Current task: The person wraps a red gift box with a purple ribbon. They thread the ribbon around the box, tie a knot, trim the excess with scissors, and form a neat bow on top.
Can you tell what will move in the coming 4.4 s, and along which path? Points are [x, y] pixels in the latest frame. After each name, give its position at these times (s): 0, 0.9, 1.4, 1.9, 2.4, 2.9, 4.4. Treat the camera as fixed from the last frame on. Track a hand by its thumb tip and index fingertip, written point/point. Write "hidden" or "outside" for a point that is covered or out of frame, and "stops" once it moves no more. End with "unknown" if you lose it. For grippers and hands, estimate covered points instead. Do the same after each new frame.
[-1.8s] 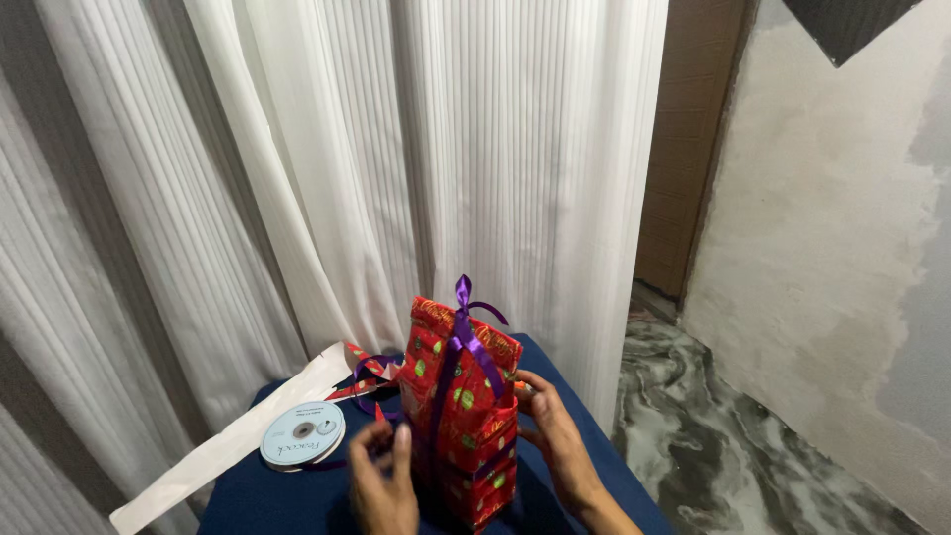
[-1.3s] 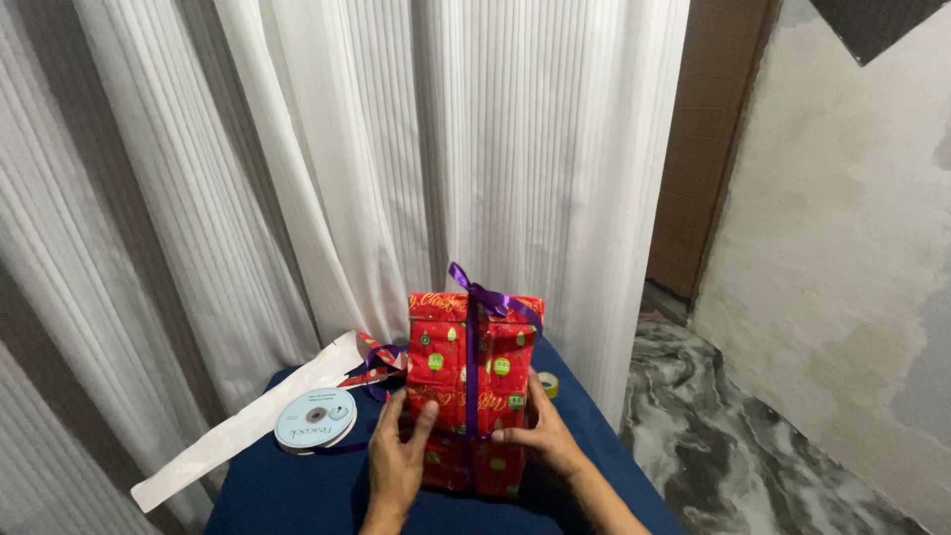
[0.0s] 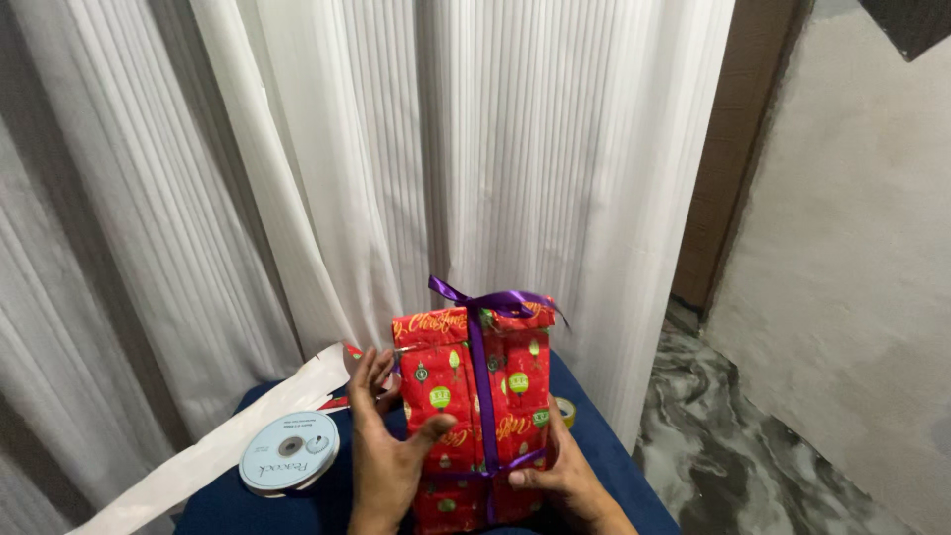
red wrapped gift box: [475, 416] [474, 440] [480, 434] [480, 436] [470, 432] [475, 439] [480, 435]
long purple ribbon: [475, 324] [479, 334] [487, 340] [491, 347] [483, 348] [488, 364] [495, 359]
left hand: [452, 415]/[369, 351] [480, 302]/[463, 295] [490, 298]/[483, 298] [494, 304]/[496, 303] [467, 314]/[462, 309] [463, 326]/[474, 304] [490, 354]/[477, 348]
right hand: [509, 480]/[526, 386] [488, 350]/[513, 342] [487, 380]/[507, 370] [480, 384]/[504, 393] [479, 394]/[502, 403] [511, 400]/[521, 389] [480, 298]/[489, 295]

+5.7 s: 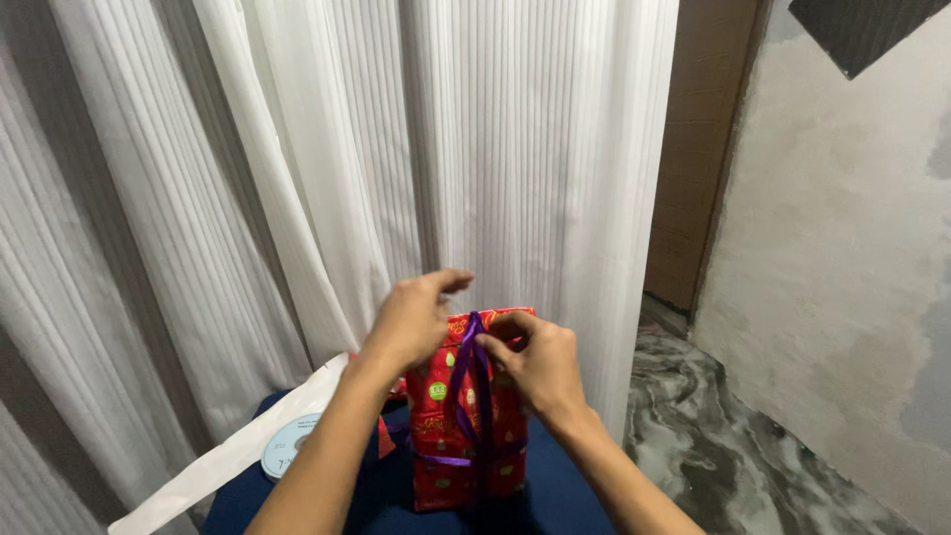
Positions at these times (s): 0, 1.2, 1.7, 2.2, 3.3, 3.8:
red wrapped gift box: [468, 413] [470, 412] [476, 407] [515, 372] [481, 458] [472, 460]
long purple ribbon: [473, 349] [525, 459] [435, 477] [504, 459] [402, 360] [445, 319]
left hand: [444, 301]/[470, 272] [396, 472]/[382, 416] [416, 474]/[405, 461] [444, 468]/[433, 445] [408, 305]/[411, 328] [400, 351]/[393, 348]
right hand: [484, 338]/[493, 327] [575, 418]/[600, 359] [487, 425]/[501, 345] [527, 369]/[552, 320] [549, 410]/[609, 391] [523, 310]/[516, 311]

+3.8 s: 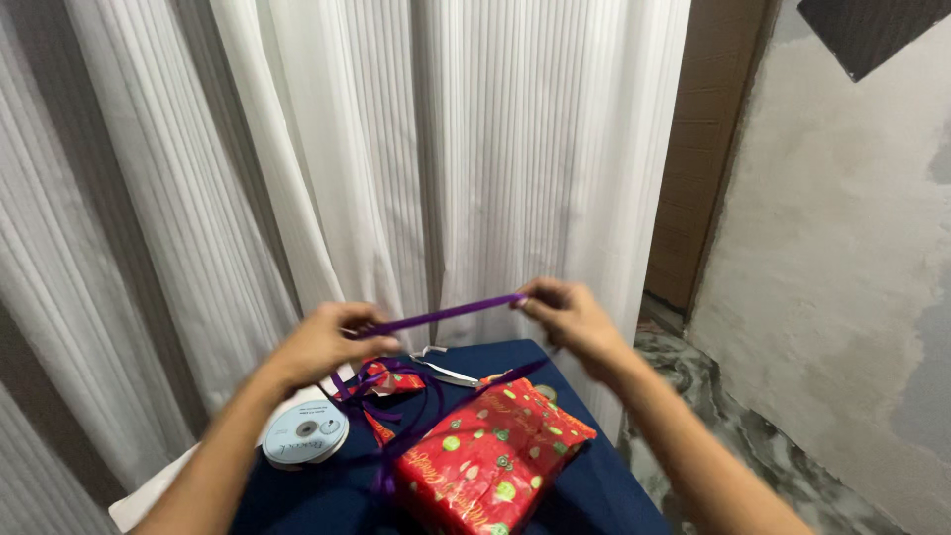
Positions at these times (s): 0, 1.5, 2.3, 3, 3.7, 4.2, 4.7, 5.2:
red wrapped gift box: [490, 458] [490, 458] [490, 458] [490, 458] [461, 473] [456, 443] [453, 454] [453, 443]
long purple ribbon: [443, 314] [506, 368] [479, 340] [455, 463] [456, 460] [466, 529] [526, 499] [587, 469]
left hand: [397, 346]/[389, 342] [424, 361]/[416, 373] [341, 352]/[340, 376] [392, 467]/[385, 477] [394, 507]/[394, 510] [387, 478]/[388, 471] [378, 483]/[402, 465] [403, 453]/[432, 423]
right hand: [521, 306]/[514, 307] [607, 389]/[608, 407] [598, 327]/[598, 344] [515, 453]/[528, 458] [523, 477]/[522, 480] [523, 456]/[511, 436] [523, 467]/[507, 447] [525, 449]/[496, 418]

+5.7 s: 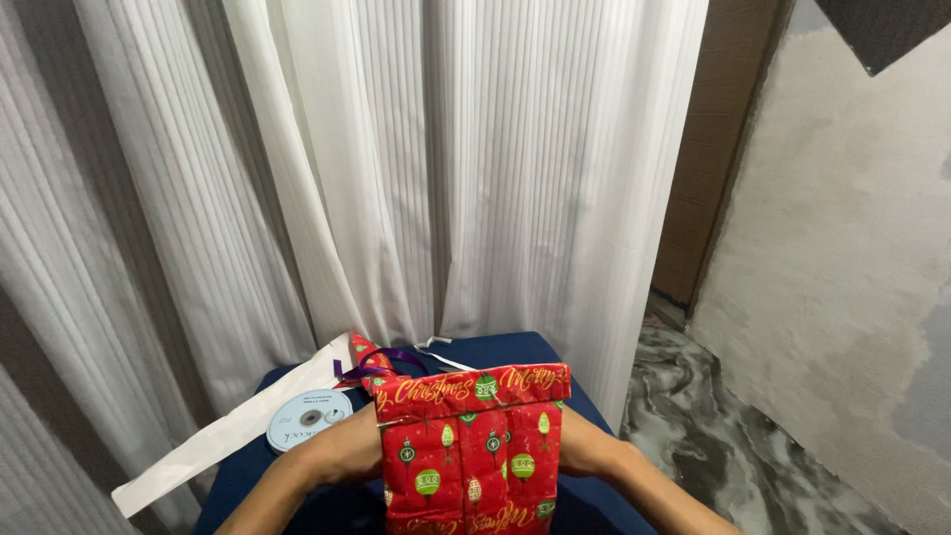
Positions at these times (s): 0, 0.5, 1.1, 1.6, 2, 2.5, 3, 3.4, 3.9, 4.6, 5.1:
red wrapped gift box: [471, 458] [467, 453] [474, 446] [475, 447] [471, 446] [475, 447] [475, 449] [473, 446] [468, 440] [459, 440] [470, 442]
long purple ribbon: hidden hidden [535, 526] [540, 524] [534, 524] [534, 527] [523, 527] [517, 527] [502, 319] [495, 311] [564, 337]
left hand: [417, 449]/[437, 418] [436, 435]/[452, 409] [447, 405]/[460, 394] [448, 436]/[460, 404] [443, 417]/[458, 391] [431, 410]/[442, 405] [432, 417]/[440, 410] [425, 421]/[424, 415] [424, 423]/[420, 416] [427, 414]/[436, 390] [441, 416]/[449, 396]
right hand: [510, 442]/[492, 418] [509, 428]/[494, 415] [499, 404]/[485, 391] [496, 397]/[485, 395] [490, 392]/[489, 397] [493, 398]/[481, 393] [494, 382]/[485, 382] [495, 386]/[486, 390] [508, 313]/[515, 295] [510, 279]/[522, 264] [576, 329]/[572, 315]

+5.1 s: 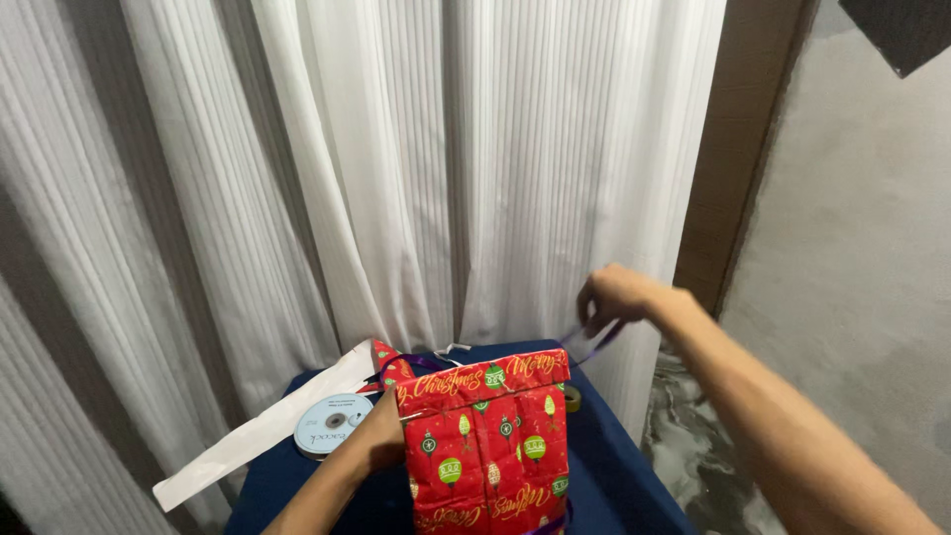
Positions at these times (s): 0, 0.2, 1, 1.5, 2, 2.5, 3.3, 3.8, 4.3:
long purple ribbon: [580, 345] [579, 305] [538, 526] [510, 523] [522, 525] outside [505, 283] [511, 245] [464, 406]
left hand: [457, 422]/[464, 402] [450, 430]/[463, 398] [459, 411]/[477, 418] [463, 424]/[479, 424] [463, 427]/[476, 416] [461, 439]/[469, 407] [454, 467]/[455, 407] [426, 526]/[441, 434] [424, 453]/[453, 420]
right hand: [591, 337]/[587, 323] [624, 248]/[633, 242] [500, 397]/[489, 395] [494, 389]/[485, 386] [492, 398]/[487, 393] [484, 368]/[478, 356] [563, 122]/[540, 174] outside/[560, 58] outside/[503, 519]

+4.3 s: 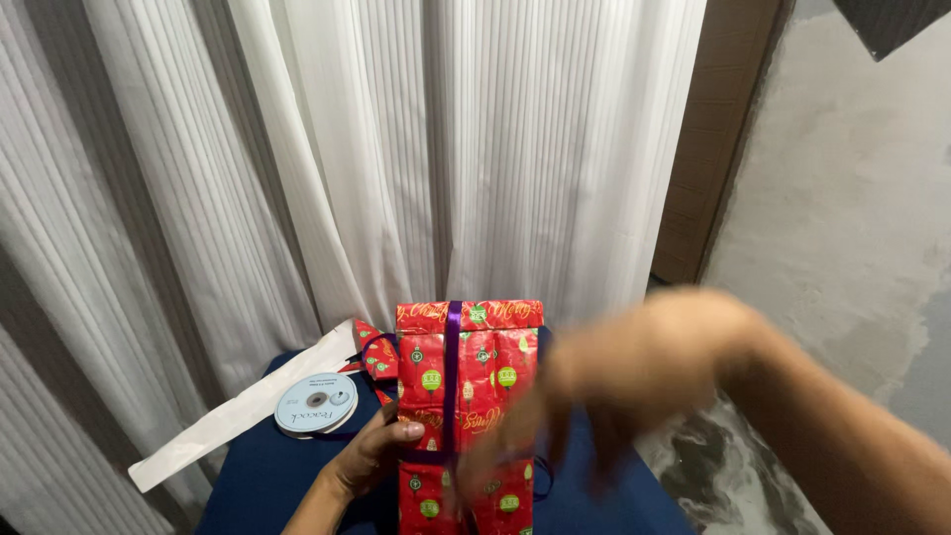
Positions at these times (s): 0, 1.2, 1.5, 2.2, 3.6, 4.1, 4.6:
red wrapped gift box: [468, 419] [523, 404] [524, 368] [516, 330] [498, 434] stops
long purple ribbon: [452, 372] [576, 447] [593, 415] [522, 396] [488, 467] [478, 465] [479, 420]
left hand: [413, 430]/[442, 399] [433, 425]/[443, 427] [411, 411]/[426, 420] [268, 453]/[265, 463] [164, 467]/[169, 434] unknown
right hand: [604, 487]/[491, 477] [571, 303]/[561, 310] [565, 250]/[551, 251] [572, 253]/[561, 262] [677, 493]/[667, 484] [703, 307]/[692, 322] [667, 214]/[657, 258]

